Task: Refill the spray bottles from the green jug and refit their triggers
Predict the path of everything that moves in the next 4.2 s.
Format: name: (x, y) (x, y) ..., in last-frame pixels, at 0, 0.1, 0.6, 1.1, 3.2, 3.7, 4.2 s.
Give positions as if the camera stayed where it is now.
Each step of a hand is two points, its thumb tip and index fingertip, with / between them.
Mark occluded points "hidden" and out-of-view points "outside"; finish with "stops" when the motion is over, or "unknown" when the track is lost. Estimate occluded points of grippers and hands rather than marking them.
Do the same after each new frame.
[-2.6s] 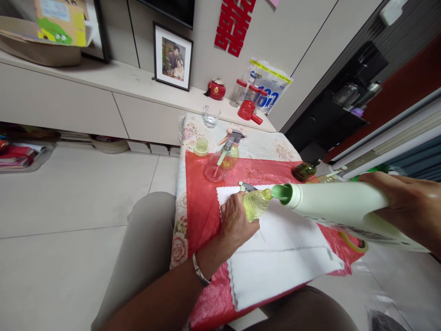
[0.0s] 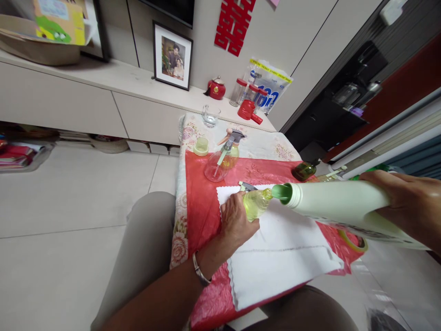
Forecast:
pale green detergent jug: (348, 210) (348, 210) (348, 209) (347, 209) (325, 188) stops
textured yellow spray bottle: (256, 203) (256, 203) (256, 203) (255, 204) (241, 193) (240, 191) (251, 200)
grey spray trigger with green lever: (247, 187) (247, 187) (247, 187) (247, 187) (247, 187) (250, 188) (340, 163)
left hand: (250, 219)/(245, 196) (250, 219)/(244, 196) (250, 218)/(244, 196) (250, 218)/(245, 197) (245, 203)/(233, 184) (247, 199)/(231, 182) (251, 214)/(243, 190)
right hand: (373, 201)/(362, 188) (372, 200)/(363, 188) (375, 200)/(365, 188) (370, 206)/(362, 189) (274, 208)/(267, 207) (255, 194)/(255, 192) (333, 180)/(337, 177)

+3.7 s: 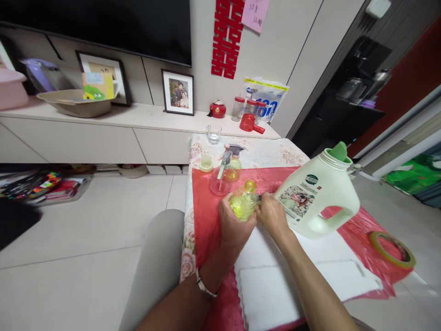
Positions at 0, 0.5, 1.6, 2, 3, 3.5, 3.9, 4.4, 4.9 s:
textured yellow spray bottle: (243, 202) (256, 210) (263, 215) (263, 216) (260, 214) (262, 218) (259, 212) (262, 213) (260, 225)
grey spray trigger with green lever: (260, 198) (346, 162) (282, 186) (285, 189) (282, 190) (282, 194) (281, 195) (276, 196) (272, 196)
left hand: (252, 209)/(234, 194) (258, 226)/(247, 201) (265, 232)/(255, 206) (266, 232)/(255, 206) (269, 228)/(253, 204) (261, 231)/(259, 200) (271, 212)/(264, 198) (269, 209)/(264, 197) (277, 209)/(270, 196)
right hand: (261, 203)/(262, 201) (327, 183)/(333, 178) (272, 203)/(276, 191) (272, 205)/(276, 192) (271, 201)/(272, 197) (268, 205)/(272, 202) (265, 212)/(272, 202) (258, 218)/(269, 204) (258, 219)/(268, 208)

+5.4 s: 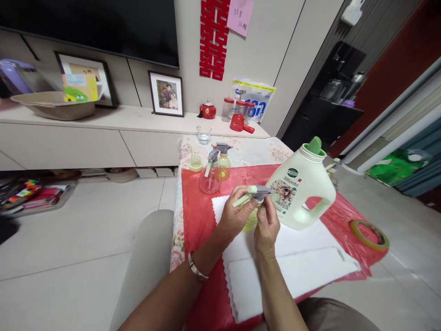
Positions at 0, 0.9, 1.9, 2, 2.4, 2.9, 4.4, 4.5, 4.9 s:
textured yellow spray bottle: (251, 220) (252, 218) (249, 219) (250, 218) (248, 215) (263, 212) hidden hidden (341, 190)
grey spray trigger with green lever: (259, 193) (262, 188) (260, 188) (260, 188) (262, 190) (287, 180) hidden hidden (351, 180)
left hand: (258, 200)/(256, 193) (252, 198)/(257, 197) (252, 197)/(257, 194) (251, 196)/(258, 195) (240, 194)/(245, 194) (250, 206)/(257, 204) (268, 228)/(269, 227) stops
right hand: (259, 209)/(262, 195) (263, 209)/(263, 202) (251, 213)/(263, 193) (248, 215)/(260, 190) (241, 224)/(249, 194) (254, 218)/(270, 192) unknown

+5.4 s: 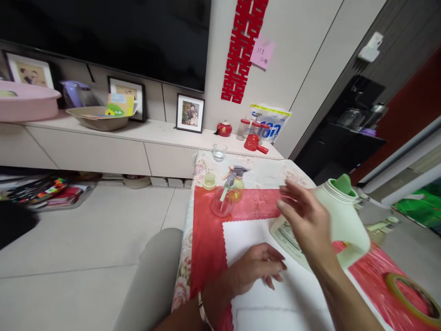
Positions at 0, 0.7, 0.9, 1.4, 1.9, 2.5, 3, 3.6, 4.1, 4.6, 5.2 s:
round yellow spray bottle: (236, 189) (244, 181) (255, 182) (279, 255) (275, 253) (278, 259) (277, 254) (253, 227) (244, 225) (262, 238) (282, 265)
grey spray trigger with pink lever: (238, 171) (254, 164) (278, 161) (296, 228) (290, 225) (296, 230) (291, 213) (355, 195) (261, 234) (256, 231) (251, 228)
left hand: (286, 269)/(284, 262) (278, 266)/(277, 254) (269, 247)/(266, 236) (292, 283)/(274, 227) (284, 276)/(275, 229) (287, 284)/(281, 236) (287, 281)/(278, 239) (266, 240)/(246, 216) (256, 233)/(233, 210) (272, 255)/(252, 219) (289, 298)/(279, 246)
right hand: (278, 202)/(284, 184) (246, 169)/(249, 170) (263, 171)/(267, 168) (284, 239)/(283, 228) (284, 236)/(296, 219) (283, 239)/(309, 211) (284, 240)/(293, 214) (334, 219)/(333, 203) (259, 238)/(256, 233) (361, 245)/(378, 226) (355, 236)/(360, 230)

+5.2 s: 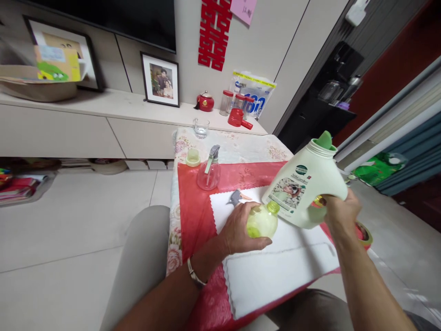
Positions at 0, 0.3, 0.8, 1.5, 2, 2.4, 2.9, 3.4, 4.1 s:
pale green detergent jug: (305, 186) (332, 191) (346, 224) (345, 221) (343, 219) (345, 218) stops
round yellow spray bottle: (263, 222) (258, 214) (257, 213) (259, 215) (260, 216) stops
left hand: (268, 244)/(261, 207) (263, 233)/(255, 202) (263, 232)/(255, 199) (264, 234)/(256, 201) (265, 235)/(258, 202) stops
right hand: (322, 192)/(326, 187) (361, 195)/(364, 189) (377, 219)/(368, 200) unknown

